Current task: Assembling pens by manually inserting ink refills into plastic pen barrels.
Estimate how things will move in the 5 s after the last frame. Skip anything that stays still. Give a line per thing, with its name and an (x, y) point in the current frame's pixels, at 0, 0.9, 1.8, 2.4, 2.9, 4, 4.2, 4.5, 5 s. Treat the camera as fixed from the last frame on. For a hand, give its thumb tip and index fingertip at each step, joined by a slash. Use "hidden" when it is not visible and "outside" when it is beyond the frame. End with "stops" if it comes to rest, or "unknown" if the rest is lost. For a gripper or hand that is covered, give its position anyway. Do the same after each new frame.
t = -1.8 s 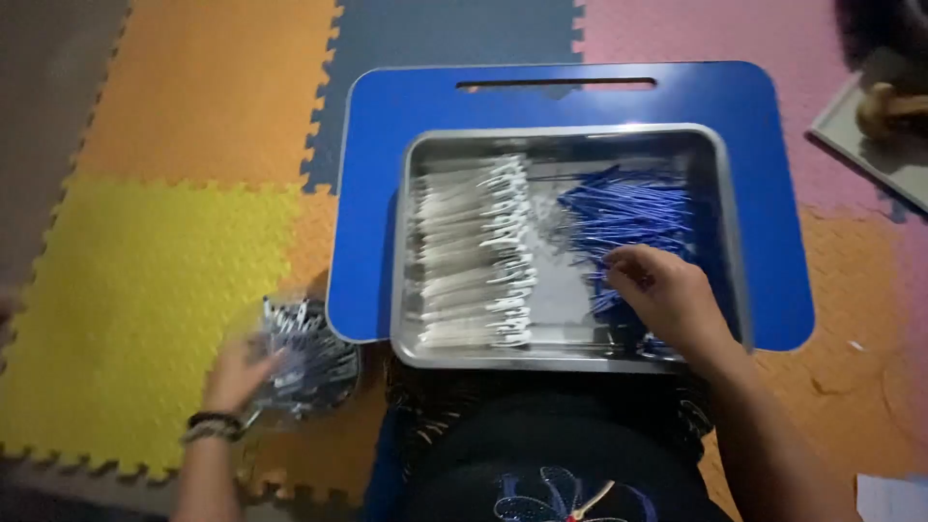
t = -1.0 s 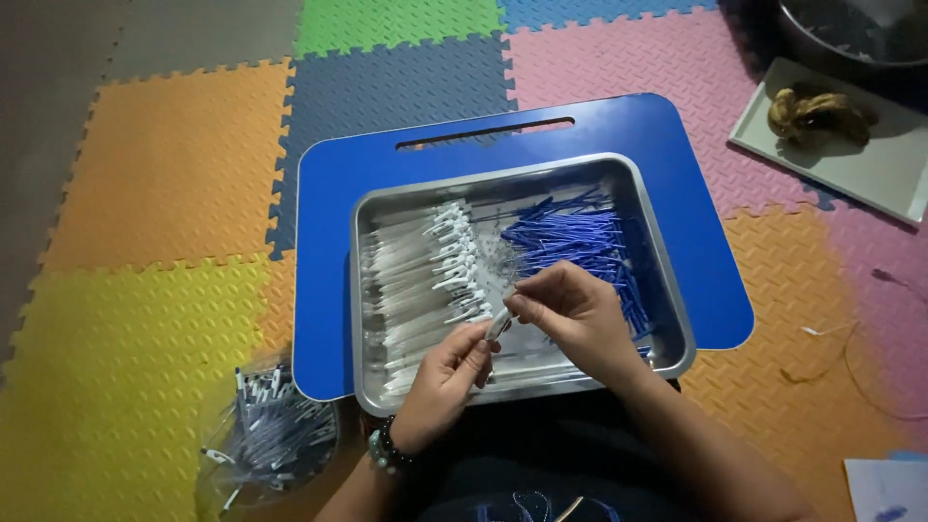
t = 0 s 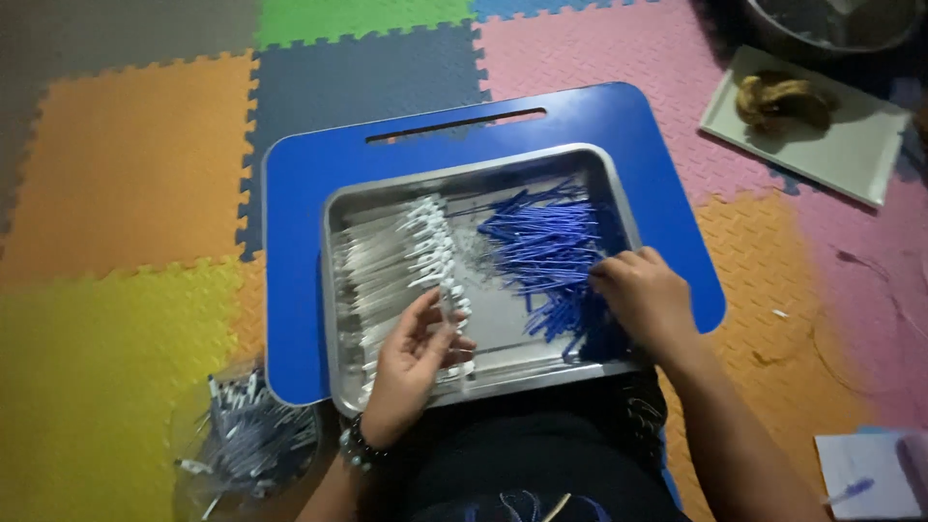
clear pen barrel with white clip: (445, 319) (473, 349) (461, 320) (478, 318) (465, 300) (453, 298) (463, 302) (450, 288) (455, 293)
blue ink refill: hidden (495, 256) (455, 240) (485, 257) hidden hidden hidden hidden hidden
left hand: (452, 333)/(444, 288) (475, 360)/(467, 289) (466, 330)/(453, 266) (485, 331)/(478, 273) (468, 311)/(455, 247) (464, 317)/(449, 270) (473, 319)/(467, 284) (466, 305)/(449, 270) (465, 321)/(451, 262)
right hand: (597, 281)/(597, 273) (528, 220)/(529, 199) (468, 175)/(465, 165) (488, 210)/(487, 195) (588, 295)/(578, 294) (569, 307)/(567, 295) (578, 313)/(571, 296) (579, 289)/(578, 276) (478, 273)/(472, 255)

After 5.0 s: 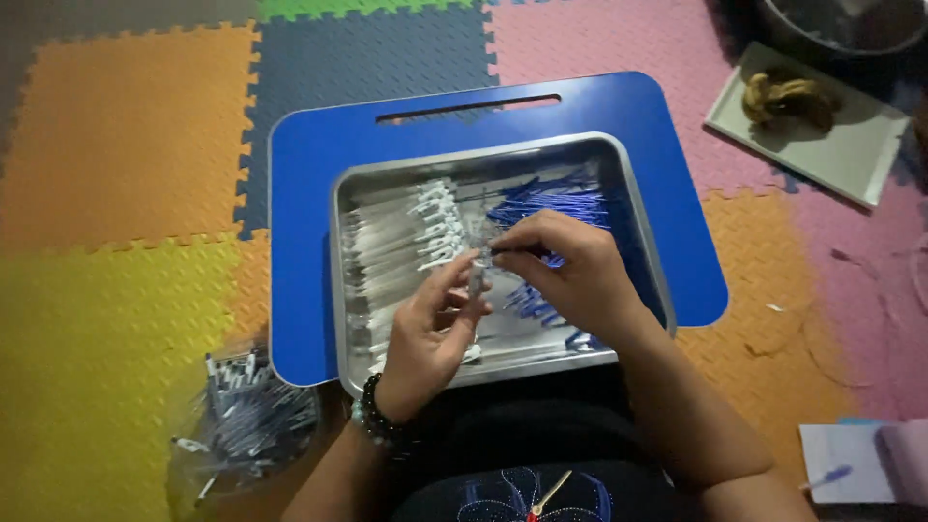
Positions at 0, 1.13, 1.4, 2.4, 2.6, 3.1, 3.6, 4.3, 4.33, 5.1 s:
clear pen barrel with white clip: (476, 284) (500, 308) (516, 295) (506, 303) (504, 300) (505, 305) (231, 376) hidden hidden hidden
blue pen plunger: (493, 251) (539, 264) (559, 234) (530, 266) (528, 263) hidden hidden hidden hidden hidden
left hand: (483, 313)/(474, 253) (505, 326)/(511, 295) (497, 329)/(501, 301) (487, 333)/(491, 316) (487, 333)/(491, 313) (487, 337)/(493, 319) (228, 411)/(234, 397) (421, 287)/(440, 262) (423, 285)/(440, 263) (479, 317)/(486, 302)
right hand: (501, 266)/(497, 248) (525, 292)/(530, 240) (542, 264)/(552, 195) (543, 252)/(536, 246) (540, 257)/(528, 255) (534, 272)/(524, 269) (512, 277)/(512, 269) (518, 276)/(515, 257) (520, 273)/(514, 255) (514, 282)/(512, 264)

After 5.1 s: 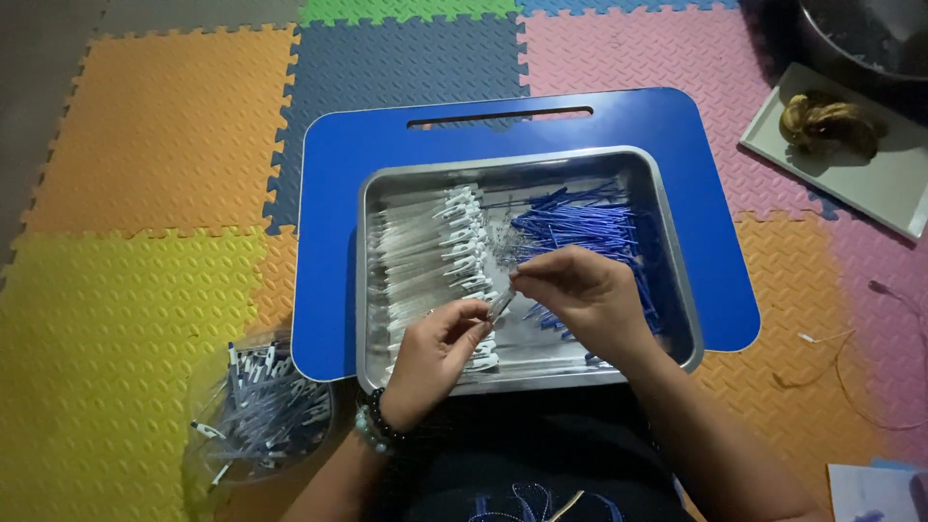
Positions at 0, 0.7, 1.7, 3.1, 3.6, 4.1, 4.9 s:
blue ink refill: hidden (575, 271) (548, 289) hidden hidden hidden hidden
right hand: (521, 289)/(520, 271) (585, 272)/(581, 265) (594, 291)/(582, 280) (539, 303)/(534, 294) (541, 302)/(534, 288) (551, 285)/(541, 279) (554, 282)/(543, 273)

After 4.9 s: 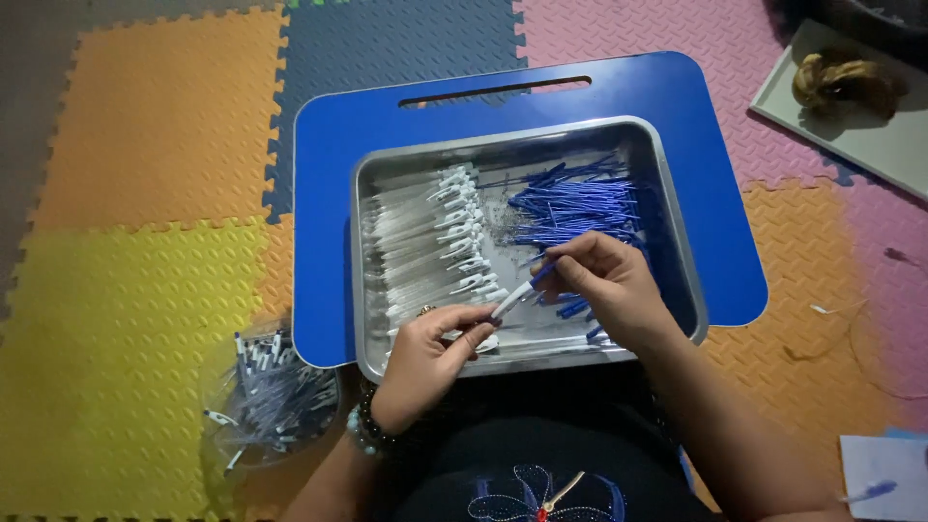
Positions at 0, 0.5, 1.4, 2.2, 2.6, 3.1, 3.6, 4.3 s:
clear pen barrel with white clip: (506, 304) (511, 309) (269, 305) hidden hidden hidden hidden hidden
clear pen barrel with white clip: hidden hidden hidden hidden (489, 286) (496, 293) (481, 289) (463, 287)
left hand: (490, 327)/(494, 307) (492, 335)/(503, 310) (267, 331)/(271, 310) (432, 268)/(438, 249) (480, 311)/(492, 292) (484, 317)/(495, 299) (474, 312)/(482, 290) (456, 313)/(457, 283)
right hand: (558, 263)/(546, 254) (548, 300)/(540, 286) (546, 254)/(536, 256) (543, 249)/(536, 233) (526, 257)/(527, 231) (524, 267)/(529, 252) (581, 247)/(576, 238) (592, 255)/(595, 250)

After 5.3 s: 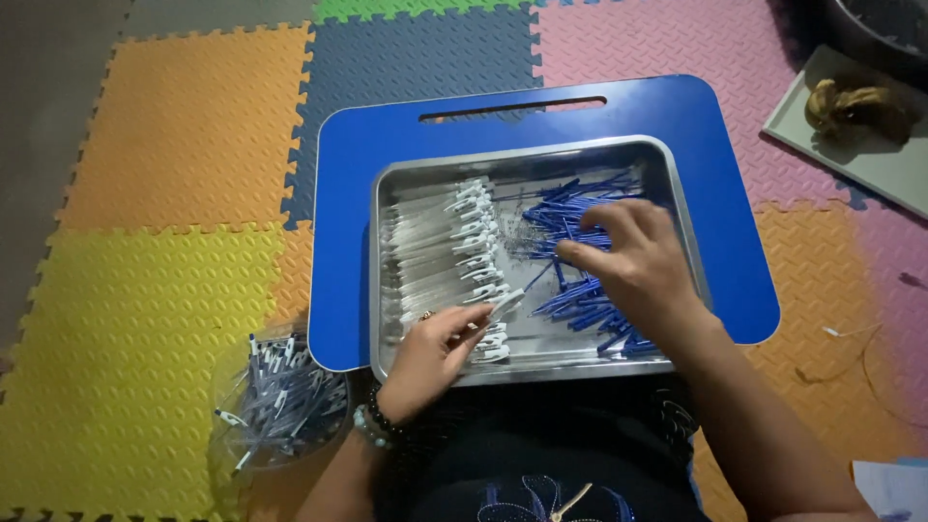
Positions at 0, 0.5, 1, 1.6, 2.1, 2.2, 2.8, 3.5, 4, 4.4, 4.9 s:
clear pen barrel with white clip: (496, 307) (472, 297) (503, 312) (492, 307) (495, 310) (497, 310) (506, 307) (513, 308) (514, 306) (517, 310) (458, 317)
blue pen plunger: hidden hidden (533, 286) (537, 276) (530, 290) (532, 290) (542, 281) (551, 278) (547, 286) hidden hidden
left hand: (481, 332)/(493, 306) (471, 319)/(469, 286) (489, 336)/(500, 307) (481, 332)/(488, 301) (483, 334)/(492, 309) (483, 334)/(493, 311) (486, 343)/(498, 312) (489, 343)/(501, 314) (489, 342)/(501, 315) (494, 341)/(504, 319) (452, 326)/(469, 303)
right hand: (581, 240)/(561, 239) (564, 312)/(575, 312) (547, 300)/(537, 282) (554, 288)/(541, 270) (549, 291)/(539, 280) (550, 288)/(540, 281) (559, 281)/(548, 263) (568, 266)/(572, 267) (557, 287)/(555, 282) (554, 299)/(547, 291) (563, 282)/(553, 276)

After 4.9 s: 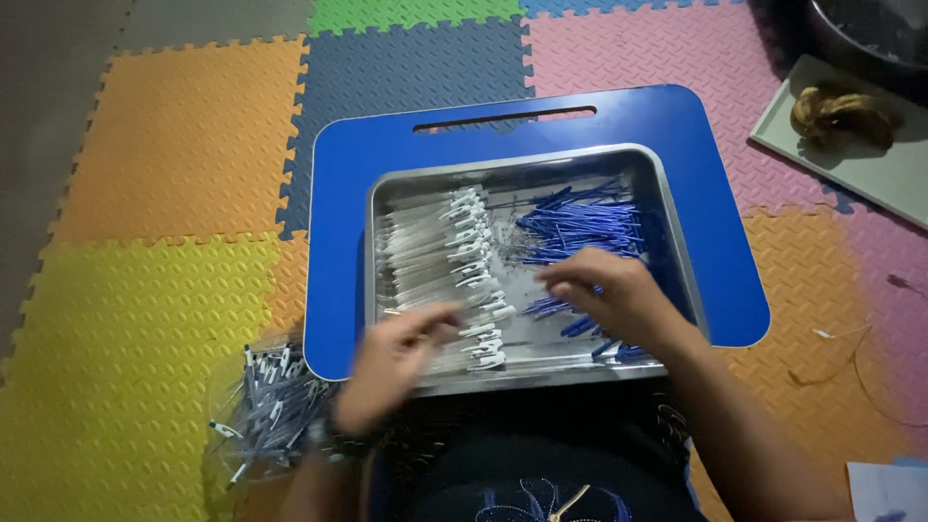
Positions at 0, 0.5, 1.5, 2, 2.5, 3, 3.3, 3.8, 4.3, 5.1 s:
clear pen barrel with white clip: (452, 322) (247, 366) hidden hidden hidden hidden hidden hidden hidden hidden
clear pen barrel with white clip: hidden hidden (501, 311) (503, 313) (476, 305) (483, 304) (486, 303) (504, 312) (478, 301) (490, 306)
blue ink refill: hidden hidden hidden hidden hidden (559, 260) (526, 274) (533, 282) hidden hidden
left hand: (447, 331)/(464, 307) (244, 364)/(236, 357) (477, 341)/(486, 323) (480, 351)/(492, 329) (464, 341)/(473, 314) (469, 342)/(477, 315) (469, 344)/(479, 317) (479, 346)/(490, 322) (472, 335)/(473, 307) (470, 337)/(477, 316)
right hand: (556, 286)/(545, 280) (536, 282)/(532, 286) (541, 287)/(541, 267) (533, 302)/(527, 286) (582, 266)/(579, 259) (564, 259)/(562, 250) (531, 275)/(530, 270) (537, 274)/(535, 280) (559, 271)/(561, 271) (543, 287)/(534, 271)

